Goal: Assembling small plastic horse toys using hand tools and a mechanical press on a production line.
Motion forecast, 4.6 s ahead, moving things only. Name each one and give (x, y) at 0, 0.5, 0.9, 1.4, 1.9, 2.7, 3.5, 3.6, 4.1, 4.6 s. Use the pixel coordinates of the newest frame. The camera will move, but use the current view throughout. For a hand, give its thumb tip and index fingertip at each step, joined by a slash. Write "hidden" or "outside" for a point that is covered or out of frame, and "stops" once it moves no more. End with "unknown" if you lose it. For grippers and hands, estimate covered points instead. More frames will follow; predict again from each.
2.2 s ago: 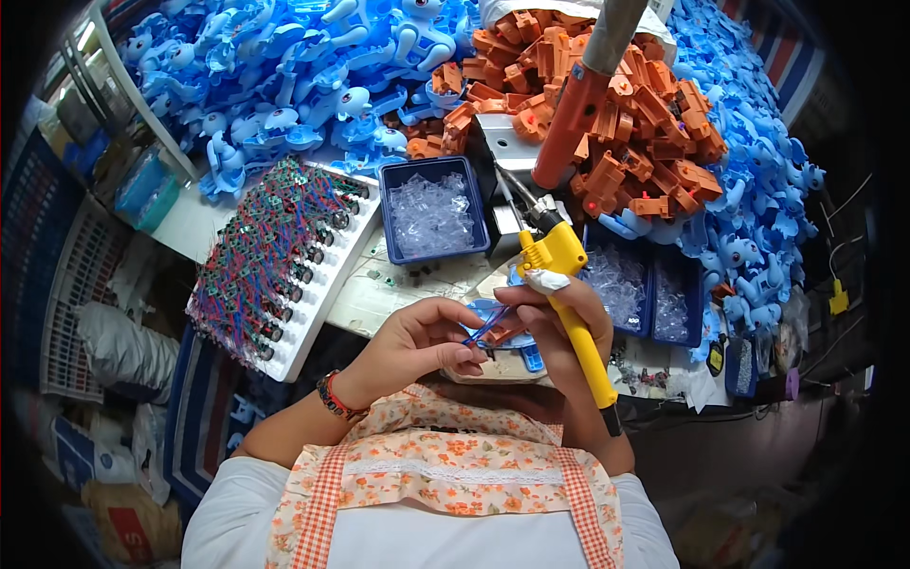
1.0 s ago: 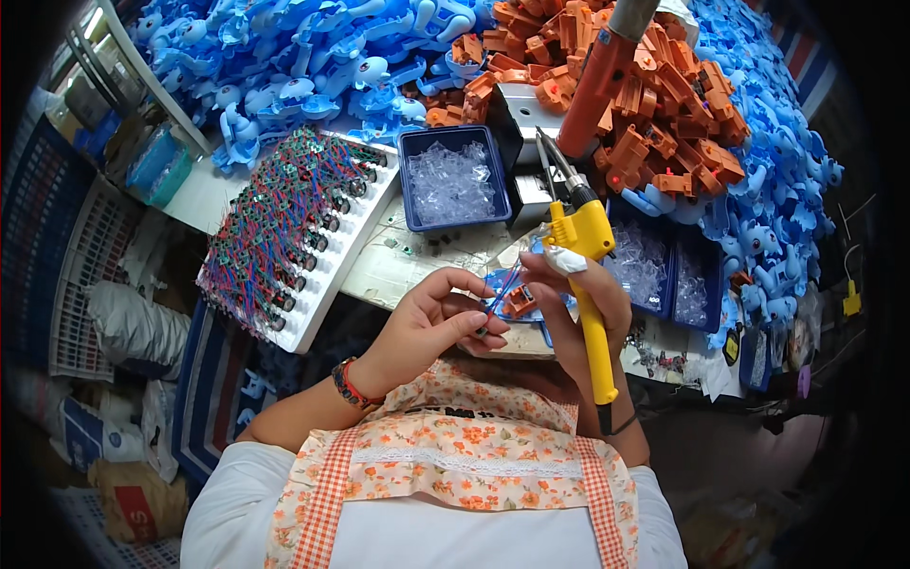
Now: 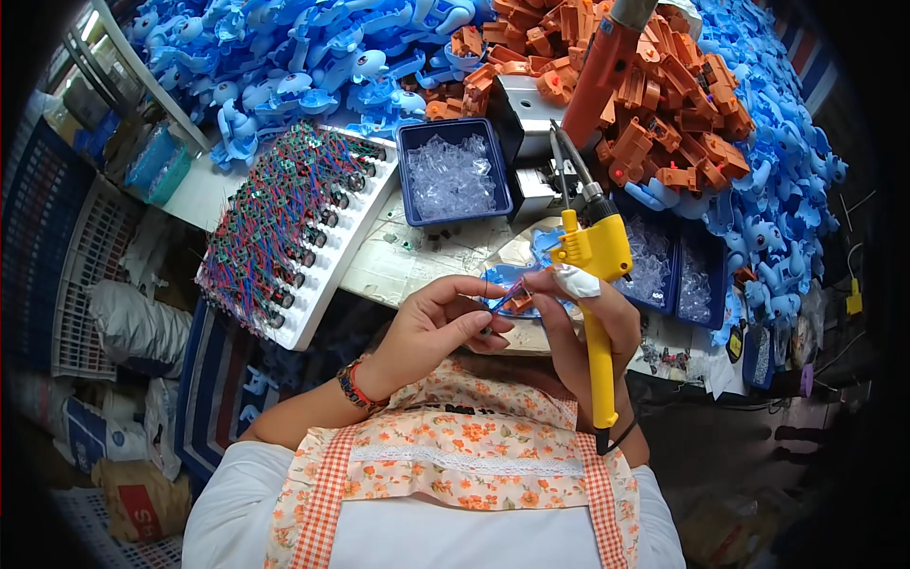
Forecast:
yellow soldering gun: (594, 270) (581, 250) (575, 250) (564, 247) (633, 297) (605, 383) (566, 386) stops
circuit board with red and blue wires and small speaker: (498, 306) (497, 306) (505, 310) (476, 307) (483, 311) (490, 315) stops
left hand: (485, 313)/(497, 289) (483, 315)/(490, 297) (489, 322)/(499, 306) (460, 327)/(456, 316) (429, 273)/(423, 267) (491, 323)/(483, 320) stops
right hand: (537, 302)/(561, 275) (532, 283)/(545, 255) (534, 278)/(543, 252) (524, 281)/(533, 251) (653, 321)/(663, 261) (585, 405)/(635, 371) (542, 396)/(581, 376) (542, 395)/(581, 378) (542, 394)/(582, 383) (543, 396)/(584, 376)

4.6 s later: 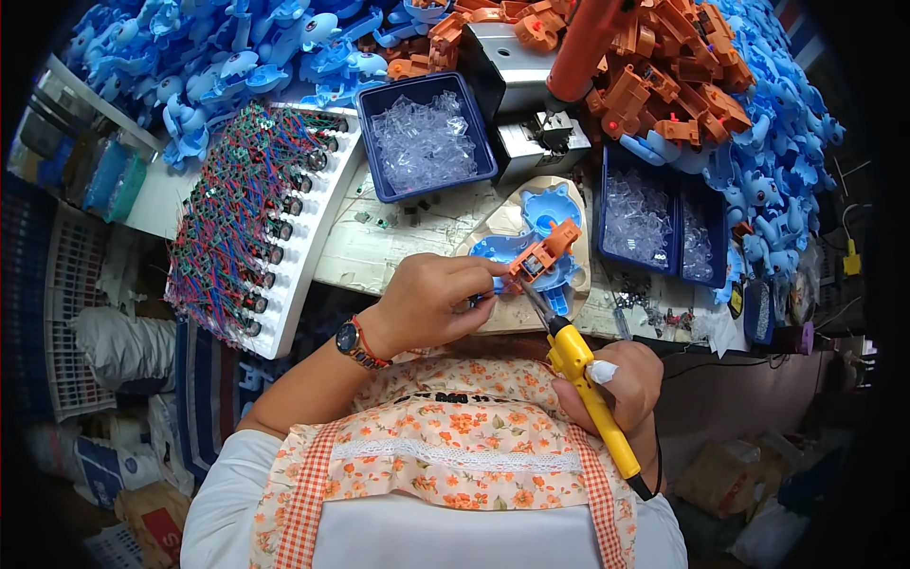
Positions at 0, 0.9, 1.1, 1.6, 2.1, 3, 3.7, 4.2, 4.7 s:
yellow soldering gun: (577, 370) (657, 328) (647, 339) (629, 344) (627, 346) (610, 341) stops
circuit board with red and blue wires and small speaker: (485, 294) (495, 284) (484, 281) (457, 273) (464, 272) (492, 278) stops
left hand: (489, 301)/(478, 299) (493, 292)/(488, 281) (495, 281)/(489, 275) (471, 279)/(480, 244) (488, 272)/(487, 261) (497, 270)/(507, 262) stops
right hand: (552, 380)/(598, 363) (696, 324)/(679, 298) (671, 341)/(683, 311) (630, 360)/(657, 327) (623, 357)/(656, 326) (590, 342)/(630, 319) (591, 347)/(625, 320) (592, 339)/(633, 317) (594, 341)/(635, 318)

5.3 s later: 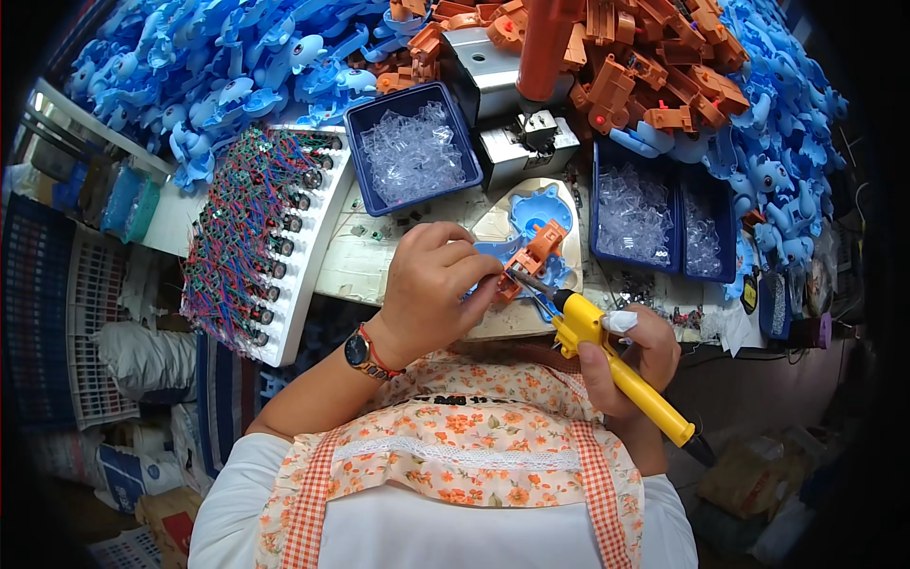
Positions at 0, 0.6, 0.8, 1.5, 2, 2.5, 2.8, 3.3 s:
yellow soldering gun: (597, 343) (601, 344) (606, 341) (616, 349) (613, 351) (615, 350) (608, 350) (606, 349)
circuit board with red and blue wires and small speaker: (481, 286) (481, 282) (448, 284) (452, 284) (447, 280) (445, 289) (469, 289) hidden
left hand: (489, 278)/(492, 270) (488, 276)/(491, 269) (452, 251)/(455, 242) (438, 280)/(448, 273) (444, 277)/(444, 266) (463, 302)/(466, 289) (487, 287)/(495, 276) (492, 291)/(502, 285)
right hand: (575, 345)/(617, 321) (582, 346)/(622, 322) (594, 352)/(630, 326) (607, 361)/(645, 335) (607, 364)/(643, 339) (606, 357)/(642, 334) (599, 355)/(636, 333) (595, 354)/(630, 335)

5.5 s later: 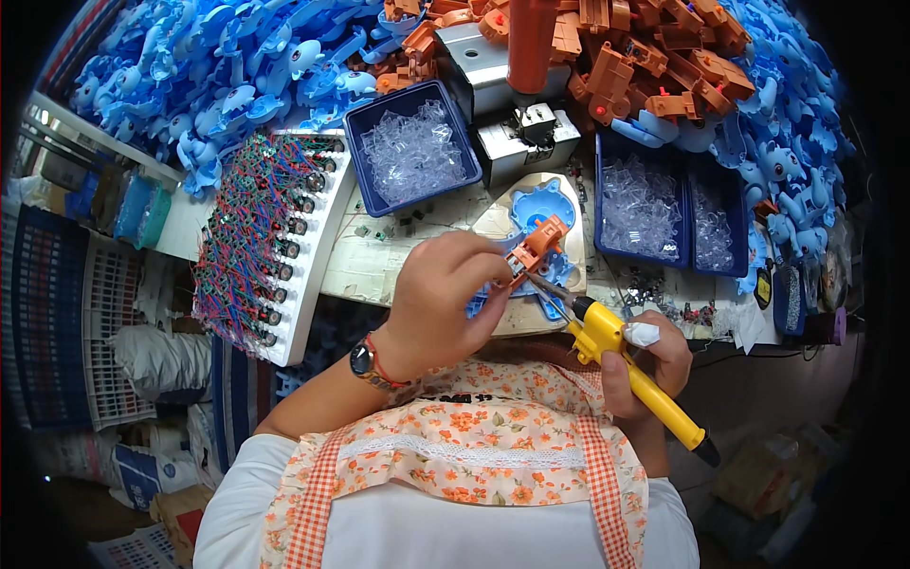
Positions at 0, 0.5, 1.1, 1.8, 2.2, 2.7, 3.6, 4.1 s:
yellow soldering gun: (611, 347) (629, 348) (634, 347) (652, 338) (660, 338) (648, 342) (623, 356) (616, 356)
circuit board with red and blue wires and small speaker: (486, 292) (446, 288) (460, 287) hidden hidden (446, 281) hidden hidden
orange plastic gearbox: (532, 252) (532, 252) (532, 252) (538, 246) (532, 269) (516, 268) stops
left hand: (493, 289)/(499, 274) (428, 290)/(428, 283) (455, 264)/(456, 255) (522, 277)/(527, 265) (520, 280)/(516, 272) (480, 279)/(487, 273) (489, 292)/(495, 286) (490, 292)/(496, 288)
right hand: (602, 354)/(638, 331) (621, 353)/(656, 331) (624, 361)/(661, 336) (649, 350)/(679, 328) (663, 348)/(689, 328) (642, 349)/(669, 327) (615, 364)/(646, 346) (607, 361)/(638, 345)

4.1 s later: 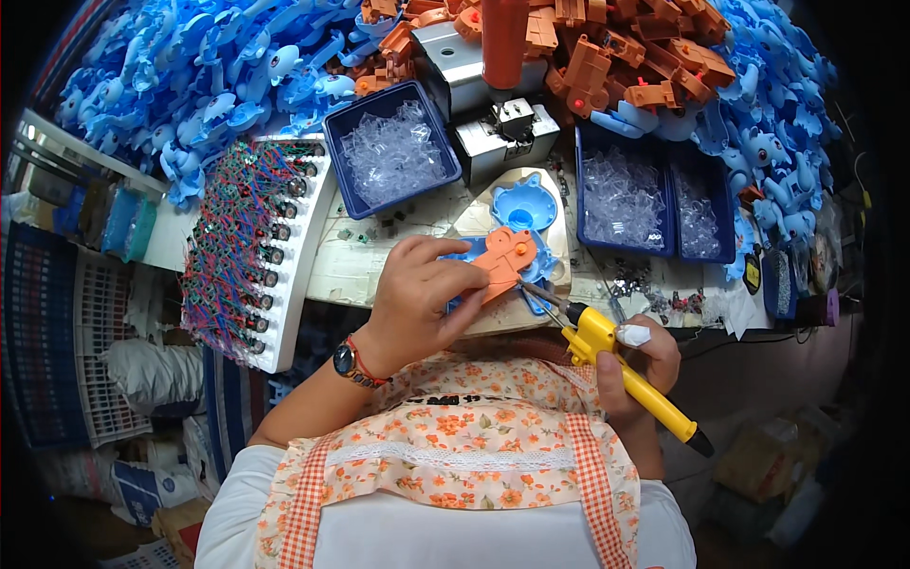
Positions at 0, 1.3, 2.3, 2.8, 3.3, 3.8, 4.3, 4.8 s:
yellow soldering gun: (604, 347) (606, 348) (605, 346) (607, 347) (611, 345) (646, 325) (726, 329) (795, 324)
right hand: (596, 353)/(626, 335) (592, 354)/(632, 339) (593, 357)/(633, 334) (595, 355)/(634, 332) (599, 354)/(640, 332) (666, 317)/(678, 292) (750, 321)/(744, 318) (803, 293)/(804, 304)

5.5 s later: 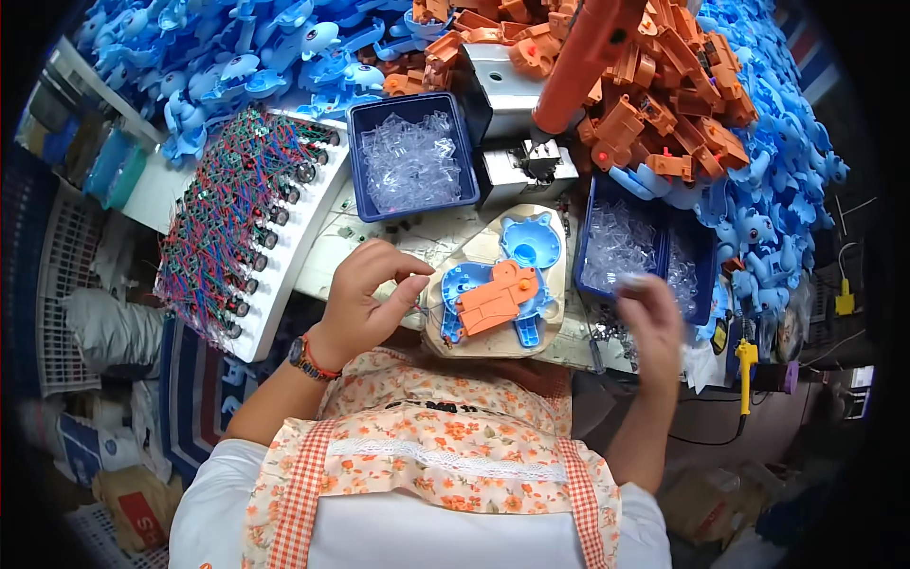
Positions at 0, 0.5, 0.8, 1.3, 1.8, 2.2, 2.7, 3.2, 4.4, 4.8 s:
circuit board with red and blue wires and small speaker: (425, 304) (425, 304) (419, 305) (423, 277) (395, 260) (440, 254) (466, 242) (444, 249) (473, 257) (477, 256)
orange plastic gearbox: (496, 297) (497, 297) (497, 301) (503, 300) (498, 304) (490, 339) (500, 342) stops
left hand: (423, 281)/(424, 275) (399, 325)/(401, 321) (422, 329)/(443, 327) (408, 287)/(434, 283) (421, 274)/(422, 268) (441, 273)/(444, 255) (451, 281)/(459, 255) (439, 261)/(446, 261) (469, 278)/(465, 269) (474, 278)/(472, 273)
right hand: (628, 297)/(628, 281) (530, 302)/(527, 256) (529, 304)/(526, 256) (539, 296)/(518, 259) (538, 315)/(534, 283) (514, 362)/(506, 340) (485, 236)/(493, 211) (513, 295)/(508, 283) (504, 290)/(501, 279) (504, 288)/(499, 279)

